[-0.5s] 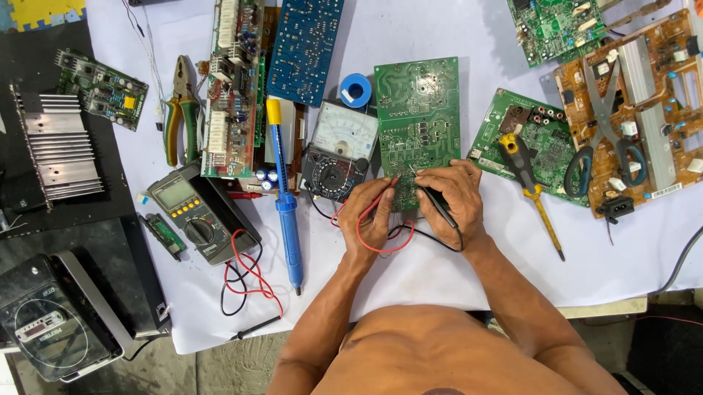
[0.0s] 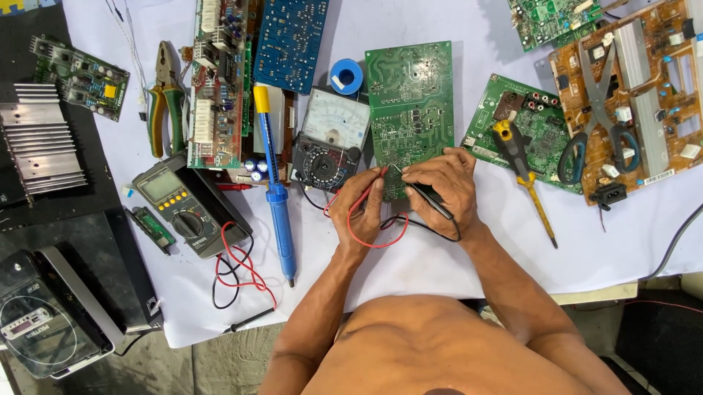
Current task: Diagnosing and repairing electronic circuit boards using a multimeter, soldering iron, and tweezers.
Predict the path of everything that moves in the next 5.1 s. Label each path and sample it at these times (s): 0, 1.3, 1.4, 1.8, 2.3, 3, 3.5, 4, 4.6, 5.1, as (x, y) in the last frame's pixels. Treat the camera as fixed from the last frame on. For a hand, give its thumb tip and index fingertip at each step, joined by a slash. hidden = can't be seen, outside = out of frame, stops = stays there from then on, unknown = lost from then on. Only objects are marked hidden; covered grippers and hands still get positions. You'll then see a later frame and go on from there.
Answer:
red multimeter probe: (366, 191) (371, 191) (372, 193) (369, 192) (364, 191) (363, 198) (362, 205) (360, 204) (365, 206) (366, 205)
black multimeter probe: (432, 199) (434, 195) (432, 198) (433, 199) (432, 200) (430, 214) (434, 220) (437, 223) stops
left hand: (381, 181)/(380, 173) (388, 182)/(385, 172) (389, 184)/(386, 174) (385, 181)/(382, 173) (380, 182)/(379, 173) (381, 187)/(380, 182) (380, 193)/(380, 191) (380, 195)/(380, 192) (385, 197)/(383, 191) (386, 197)/(384, 190)
right hand: (405, 185)/(401, 179) (411, 179)/(411, 172) (408, 183)/(407, 177) (407, 183)/(407, 177) (406, 183)/(404, 176) (404, 198)/(402, 191) (406, 207)/(405, 199) (409, 207)/(406, 203) (412, 209)/(409, 204) (415, 210)/(413, 206)

